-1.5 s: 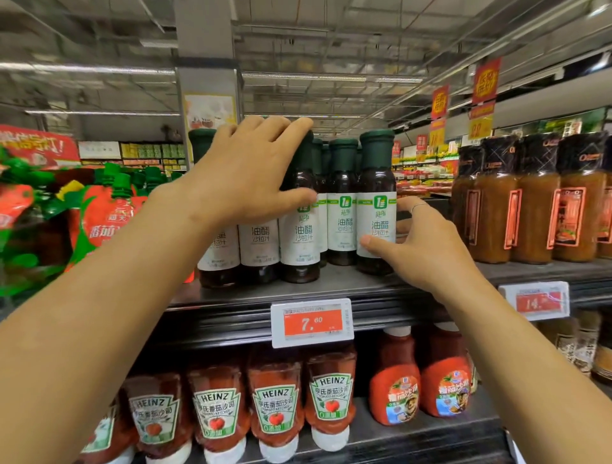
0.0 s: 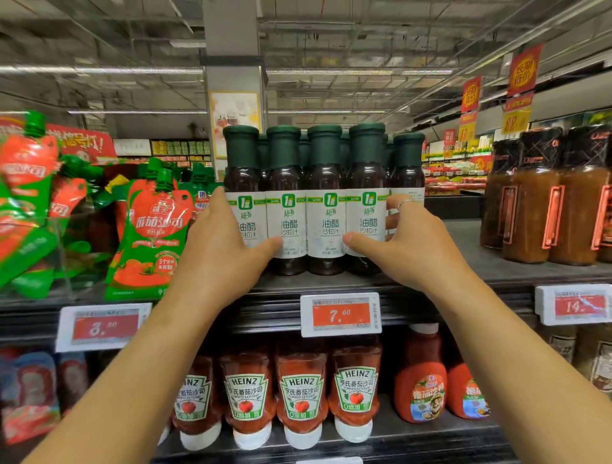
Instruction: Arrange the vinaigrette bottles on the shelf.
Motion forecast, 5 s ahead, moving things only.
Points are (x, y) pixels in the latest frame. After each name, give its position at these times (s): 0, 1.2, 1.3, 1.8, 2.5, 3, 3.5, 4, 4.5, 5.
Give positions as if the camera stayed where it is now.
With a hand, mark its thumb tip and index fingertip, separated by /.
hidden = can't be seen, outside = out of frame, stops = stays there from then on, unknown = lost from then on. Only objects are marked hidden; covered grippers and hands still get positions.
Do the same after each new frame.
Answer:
left hand: (278, 239)/(247, 204) (272, 241)/(254, 217) (272, 241)/(252, 216) (270, 241)/(243, 214) (326, 461)/(316, 429) outside outside/(587, 159) (582, 171)/(541, 131) (568, 223)/(516, 180) (540, 225)/(520, 192)
right hand: (345, 237)/(367, 211) (354, 242)/(369, 216) (355, 240)/(370, 214) (373, 246)/(393, 224) outside outside outside outside (603, 136)/(576, 105) (553, 141)/(517, 133)

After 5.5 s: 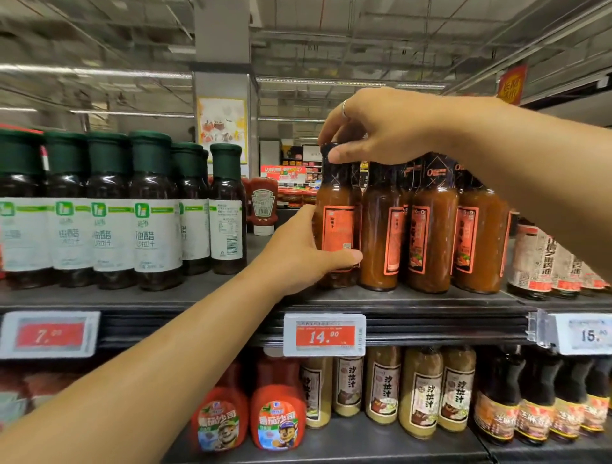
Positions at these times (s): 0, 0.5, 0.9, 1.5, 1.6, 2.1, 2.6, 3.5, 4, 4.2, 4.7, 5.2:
left hand: (361, 254)/(337, 214) (358, 260)/(335, 214) (360, 251)/(337, 217) (364, 246)/(336, 219) (360, 246)/(334, 219) (360, 254)/(337, 215) (361, 255)/(337, 216) (348, 196)/(328, 156) (388, 160)/(418, 142) (380, 155)/(414, 148) (377, 160)/(413, 146) (396, 154)/(404, 140)
right hand: (327, 154)/(318, 145) (330, 158)/(314, 144) (316, 155)/(321, 144) (319, 164)/(318, 143) (321, 162)/(319, 143) (328, 158)/(324, 139) (333, 163)/(320, 139) (424, 146)/(406, 122) (406, 217)/(409, 196) (370, 252)/(406, 251) (357, 258)/(409, 264) (348, 265)/(405, 233)

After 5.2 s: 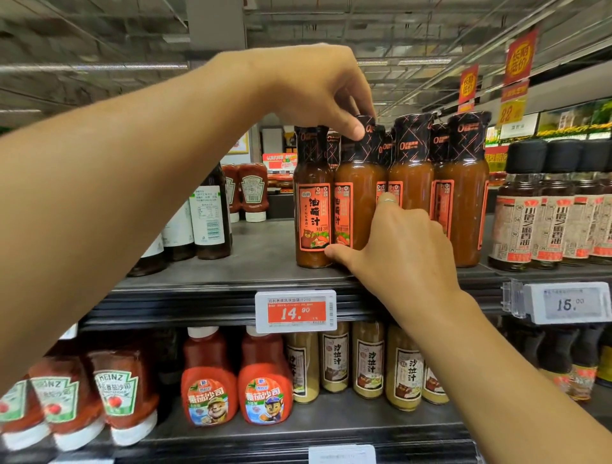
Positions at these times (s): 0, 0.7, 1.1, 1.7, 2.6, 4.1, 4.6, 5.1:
left hand: (365, 129)/(376, 115) (359, 130)/(373, 113) (329, 172)/(283, 134) (326, 239)/(315, 221) (345, 163)/(352, 135) (422, 124)/(416, 112) (402, 134)/(393, 82) (336, 235)/(314, 202)
right hand: (322, 245)/(380, 211) (329, 235)/(374, 217) (335, 236)/(373, 220) (338, 233)/(373, 209) (421, 232)/(430, 225) (376, 238)/(415, 224) (379, 236)/(408, 222) (385, 235)/(412, 231)

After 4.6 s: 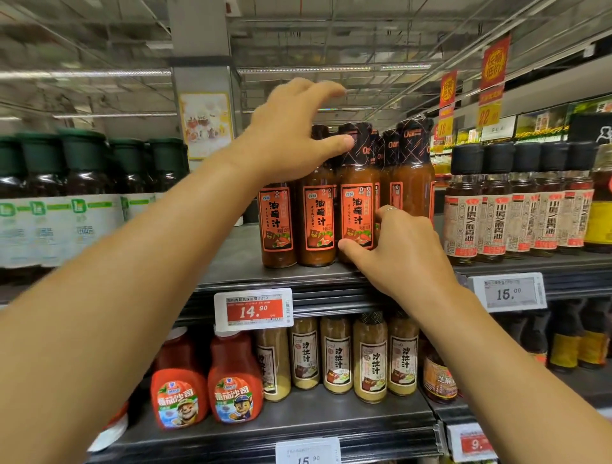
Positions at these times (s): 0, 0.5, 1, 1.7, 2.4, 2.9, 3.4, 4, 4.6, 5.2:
orange-labelled brown vinaigrette bottle: (277, 203) (276, 198) (283, 197) (291, 204) stops
orange-labelled brown vinaigrette bottle: (413, 188) (413, 188) (413, 188) (413, 188) (404, 193) (408, 192) (402, 192) (409, 191) (407, 193) (404, 192)
left hand: (352, 139)/(343, 91) (298, 236)/(278, 204) (303, 238)/(297, 212) (438, 103)/(435, 72) (418, 139)/(432, 125) (404, 144)/(434, 123) (418, 134)/(413, 114) (409, 142)/(438, 116) (410, 141)/(427, 116) (296, 211)/(249, 170)
right hand: (338, 235)/(366, 221) (344, 234)/(369, 230) (345, 234)/(370, 229) (416, 222)/(425, 208) (398, 228)/(422, 228) (397, 228)/(417, 217) (387, 227)/(410, 215) (399, 220)/(411, 223) (396, 225)/(415, 211) (391, 224)/(423, 218)

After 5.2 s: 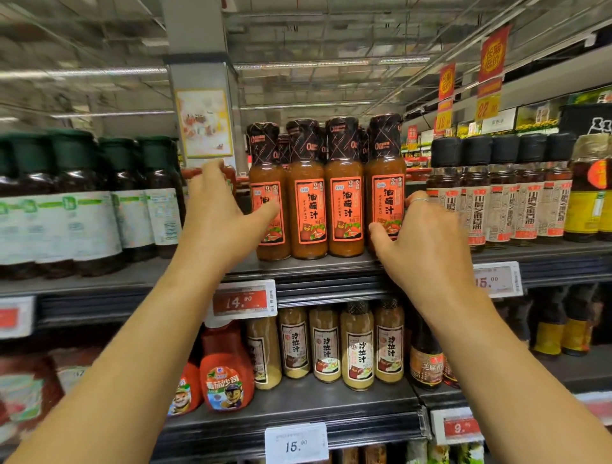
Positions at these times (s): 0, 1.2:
left hand: (280, 205)/(235, 166) (283, 225)/(261, 212)

